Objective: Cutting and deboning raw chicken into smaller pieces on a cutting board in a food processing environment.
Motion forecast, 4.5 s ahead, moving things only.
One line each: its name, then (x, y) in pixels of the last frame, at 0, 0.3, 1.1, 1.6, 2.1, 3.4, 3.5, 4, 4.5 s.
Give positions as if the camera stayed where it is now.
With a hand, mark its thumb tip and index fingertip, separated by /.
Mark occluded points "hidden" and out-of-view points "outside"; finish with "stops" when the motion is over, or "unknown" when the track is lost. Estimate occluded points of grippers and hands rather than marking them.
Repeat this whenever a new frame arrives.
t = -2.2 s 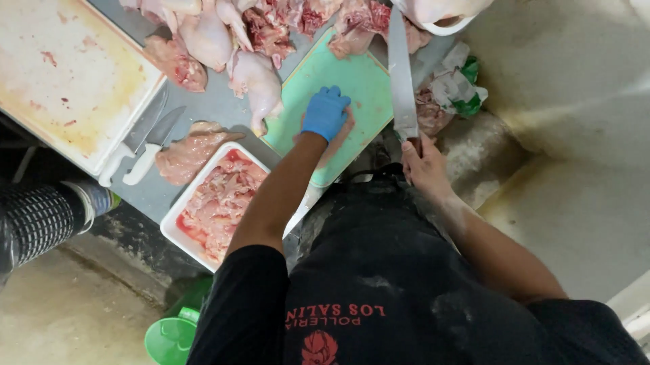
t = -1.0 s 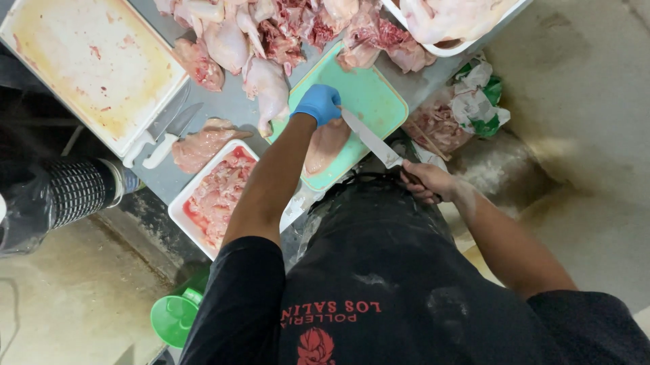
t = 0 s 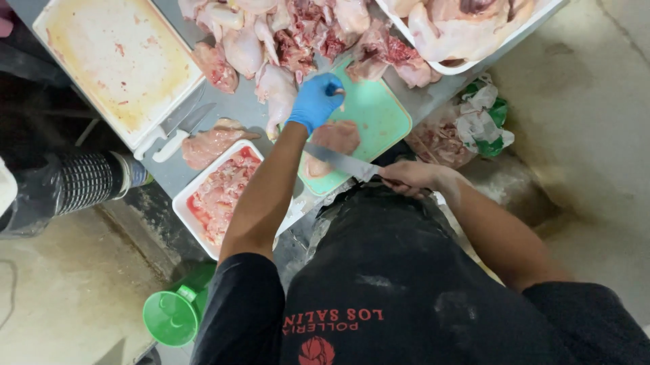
large chef's knife: (350, 165) (382, 137) (372, 146) (351, 143) (342, 144) (395, 134) (400, 143) (395, 154) (386, 153)
boneless chicken breast: (332, 145) (332, 145) (332, 150) (331, 149) (327, 147) (332, 140) (340, 136) (349, 136) (353, 132)
left hand: (344, 93)/(343, 87) (226, 178)/(226, 168) (334, 124)/(335, 121) (336, 125)/(339, 121) (329, 117)/(333, 111) (344, 156)/(346, 131) (354, 154)/(356, 126) (360, 160)/(367, 129) (366, 156)/(372, 129)
right hand: (379, 172)/(390, 188) (409, 159)/(415, 177) (391, 175)/(402, 187) (368, 157)/(373, 175) (362, 154)/(371, 171) (411, 167)/(417, 181) (417, 171)/(417, 187) (414, 175)/(418, 194) (403, 165)/(414, 184)

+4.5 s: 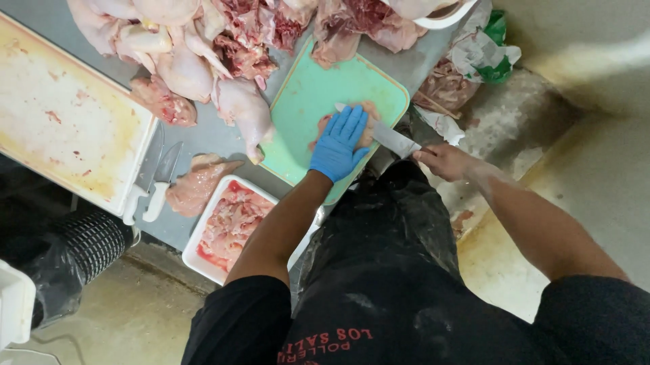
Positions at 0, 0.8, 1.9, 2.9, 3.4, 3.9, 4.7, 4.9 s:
large chef's knife: (389, 138) (373, 150) (368, 203) (396, 161) (415, 146) (413, 136) (398, 141) (369, 128)
boneless chicken breast: (345, 127) (349, 130) (354, 131) (353, 147) (353, 147) (357, 132) (353, 136) (352, 135)
thin chicken fillet slice: hidden hidden hidden (194, 168) (201, 188) stops
left hand: (367, 147)/(365, 116) (367, 145)/(367, 116) (361, 134)/(369, 105) (186, 173)/(187, 171) (180, 196)/(170, 196) (379, 151)/(377, 120) (373, 152)/(375, 120) (371, 152)/(373, 121)
right hand: (413, 147)/(431, 164) (385, 158)/(406, 166) (395, 212)/(407, 215) (429, 183)/(442, 194) (440, 179)/(453, 192) (437, 162)/(446, 183) (419, 155)/(435, 173) (387, 146)/(402, 160)

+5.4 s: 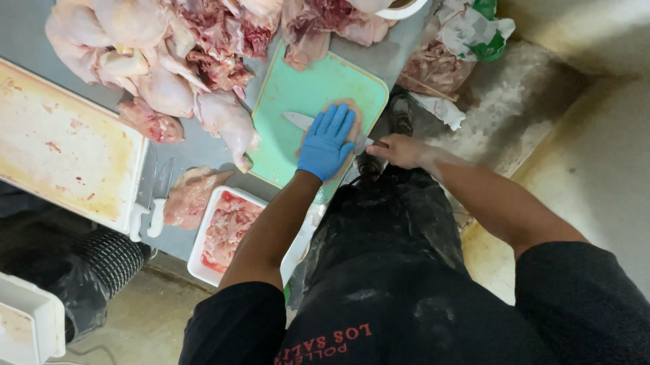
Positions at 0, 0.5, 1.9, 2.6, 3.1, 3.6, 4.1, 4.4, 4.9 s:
large chef's knife: (343, 137) (344, 152) (380, 195) (370, 163) (350, 180) (363, 194) (353, 162) (379, 146) (381, 101)
boneless chicken breast: (333, 130) (332, 131) (343, 137) (335, 150) (335, 150) (335, 150) (335, 150) (335, 150) (332, 114)
thin chicken fillet slice: hidden hidden hidden (314, 197) (305, 222) (293, 200) (165, 183) (202, 187) (196, 196)
left hand: (353, 142)/(354, 114) (355, 142)/(354, 113) (333, 111)/(348, 96) (305, 214)/(301, 206) (294, 233)/(287, 242) (278, 212)/(270, 210) (155, 204)/(143, 210) (198, 201)/(176, 201) (348, 131)/(338, 101)
right hand: (364, 147)/(386, 157) (364, 158)/(384, 170) (414, 201)/(435, 206) (402, 176)/(433, 179) (384, 190)/(409, 189) (381, 192)/(409, 196) (389, 177)/(409, 181) (411, 169)/(427, 177) (407, 130)/(424, 121)

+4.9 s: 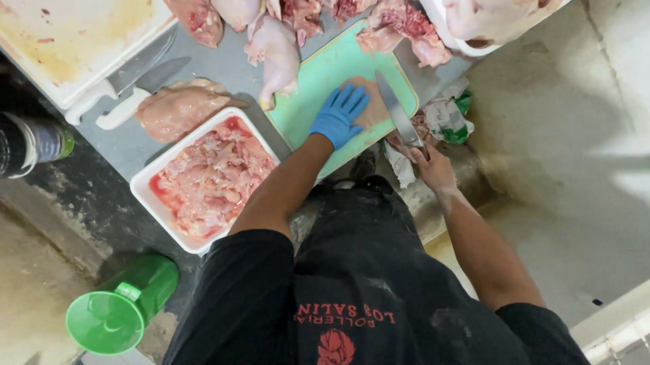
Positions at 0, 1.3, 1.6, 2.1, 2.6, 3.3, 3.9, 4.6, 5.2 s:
large chef's knife: (400, 117) (364, 149) (350, 140) (369, 173) (368, 139) (414, 120) (404, 135) (396, 130) (388, 122)
left hand: (360, 128)/(366, 99) (328, 126)/(326, 123) (331, 130)/(329, 126) (295, 144)/(294, 138) (231, 272)/(231, 269) (190, 169)/(177, 159) (367, 130)/(382, 102) (363, 130)/(377, 106) (362, 130)/(376, 108)
right hand: (412, 147)/(422, 149) (384, 177)/(398, 190) (365, 162)/(378, 175) (398, 190)/(417, 200) (395, 160)/(412, 172) (428, 156)/(426, 172) (417, 161)/(416, 181) (410, 152)/(412, 173) (402, 140)/(405, 162)

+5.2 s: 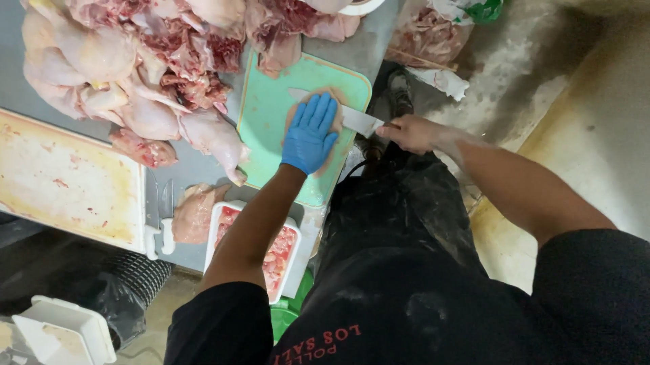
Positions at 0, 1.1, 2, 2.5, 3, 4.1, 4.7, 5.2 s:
large chef's knife: (350, 118) (337, 132) (332, 146) (334, 158) (359, 187) (354, 160) (338, 184) (327, 162)
thin chicken fillet slice: hidden hidden hidden hidden hidden (272, 140) (260, 175) (186, 215)
left hand: (337, 132)/(335, 103) (339, 134)/(336, 103) (344, 137)/(337, 101) (342, 137)/(336, 102) (340, 131)/(334, 98) (238, 116)/(230, 115) (231, 159)/(230, 157) (159, 215)/(165, 214)
right hand: (375, 128)/(396, 144) (359, 139)/(382, 149) (352, 154)/(376, 163) (353, 166)/(374, 175) (389, 197)/(395, 201) (389, 176)/(409, 182) (369, 204)/(384, 206) (365, 187)/(379, 190)

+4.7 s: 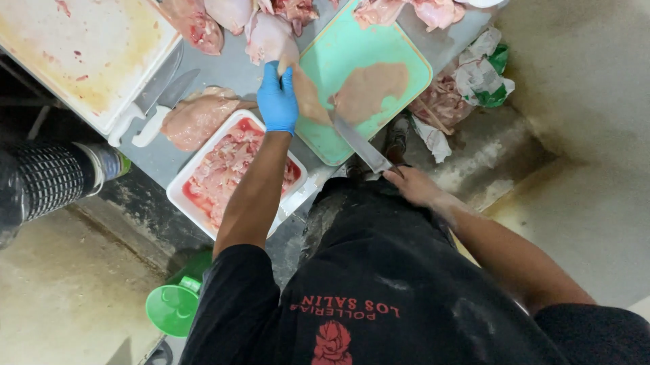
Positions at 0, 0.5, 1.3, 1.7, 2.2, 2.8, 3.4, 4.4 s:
large chef's knife: (362, 145) (364, 120) (384, 114) (383, 125) (360, 115) (349, 140) (372, 95) (445, 43)
thin chicken fillet slice: (307, 95) (237, 79) (199, 115) stops
left hand: (287, 68)/(282, 69) (205, 67)/(207, 72) (341, 91)/(334, 87) (340, 102)/(335, 103) (337, 102)/(338, 102) (338, 101)/(335, 98) (274, 273)/(271, 270) (389, 77)/(398, 61)
right hand: (384, 172)/(391, 183) (389, 154)/(394, 166) (402, 148)/(415, 160) (399, 157)/(408, 171) (378, 141)/(390, 160) (369, 159)/(382, 173) (397, 135)/(413, 138) (466, 85)/(479, 95)

